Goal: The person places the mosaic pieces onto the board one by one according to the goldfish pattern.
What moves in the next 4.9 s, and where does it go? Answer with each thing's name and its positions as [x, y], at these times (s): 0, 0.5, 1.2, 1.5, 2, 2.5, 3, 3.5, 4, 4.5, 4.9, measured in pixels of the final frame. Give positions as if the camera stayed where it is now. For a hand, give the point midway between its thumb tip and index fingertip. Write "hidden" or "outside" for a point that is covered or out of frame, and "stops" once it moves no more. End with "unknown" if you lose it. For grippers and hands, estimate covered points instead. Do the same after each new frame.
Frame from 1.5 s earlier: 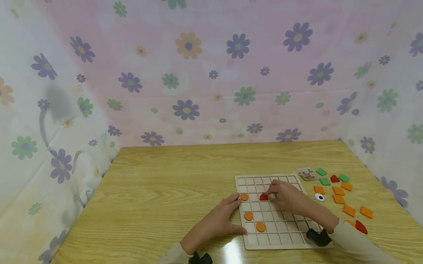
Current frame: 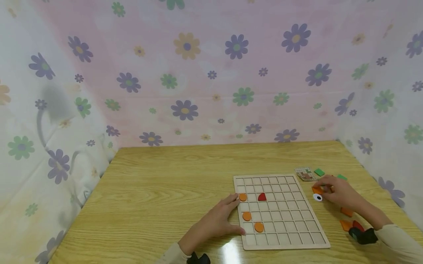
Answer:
orange square mosaic piece: [318, 190] [318, 190] [305, 190] [297, 194] [286, 198] [276, 201] [267, 205] stops
right hand: [322, 191] [324, 191] [310, 191] [302, 195] [289, 199] [279, 204] [273, 208] [269, 209] [269, 209] [276, 208] [296, 203]

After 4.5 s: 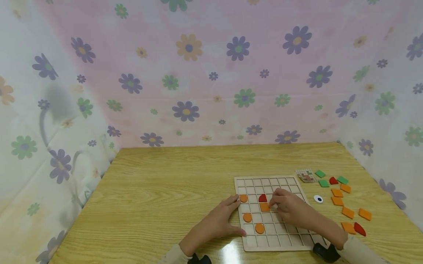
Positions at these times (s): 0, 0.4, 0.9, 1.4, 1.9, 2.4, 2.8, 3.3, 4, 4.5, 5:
round black-and-white eye piece: [318, 199] [318, 199] [318, 199] [319, 199] [319, 200] [317, 203] [315, 205] [315, 205] [296, 207] [283, 208] [274, 214]
right hand: [277, 209] [297, 205] [317, 201] [321, 201] [323, 204] [323, 204] [319, 206] [318, 207] [299, 208] [285, 212] [276, 217]

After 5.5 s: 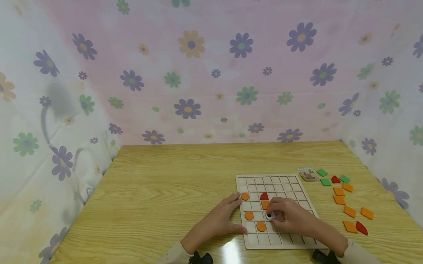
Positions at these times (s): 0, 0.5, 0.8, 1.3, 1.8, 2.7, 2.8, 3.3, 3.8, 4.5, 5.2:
right hand: [273, 220] [272, 221] [272, 221] [272, 221] [277, 218] [323, 208] [326, 208] [337, 211] [346, 214] [353, 215] [362, 229]

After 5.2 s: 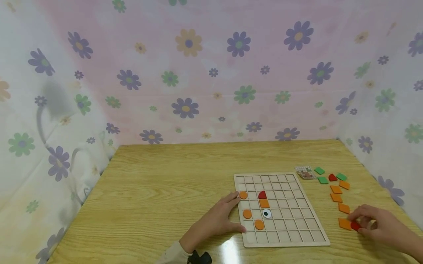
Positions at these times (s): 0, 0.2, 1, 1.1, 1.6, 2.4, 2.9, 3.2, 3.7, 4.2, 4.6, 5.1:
red quarter-circle mosaic piece: [356, 226] [355, 225] [349, 220] [348, 220] [339, 217] [288, 221] [277, 223] [273, 224] stops
right hand: [359, 227] [359, 226] [355, 224] [354, 223] [346, 220] [293, 225] [282, 227] [277, 228] [273, 228] [272, 227] [272, 228] [279, 226]

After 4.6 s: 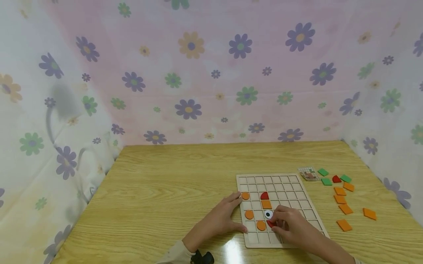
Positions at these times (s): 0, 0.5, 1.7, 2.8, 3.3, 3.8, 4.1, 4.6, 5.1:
orange square mosaic piece: [344, 225] [344, 225] [344, 225] [331, 217] [316, 214] [299, 220] [289, 223] [282, 225] [282, 226]
right hand: [274, 229] [280, 226] [339, 215] [338, 220] [320, 215] [304, 222] [293, 226] [287, 228] [288, 229]

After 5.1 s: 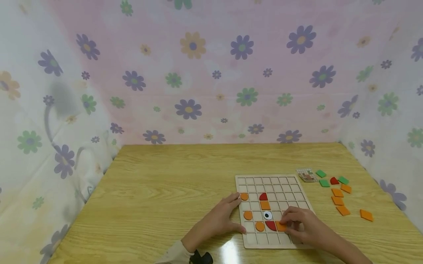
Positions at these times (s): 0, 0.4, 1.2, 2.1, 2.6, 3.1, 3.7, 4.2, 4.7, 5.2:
orange square mosaic piece: [366, 216] [366, 216] hidden [365, 218] [359, 217] [345, 213] [325, 216] [308, 219] [299, 223] [293, 227]
right hand: [286, 229] [298, 225] [340, 215] [368, 219] [365, 220] [349, 216] [328, 217] [311, 221] [301, 226] [296, 229]

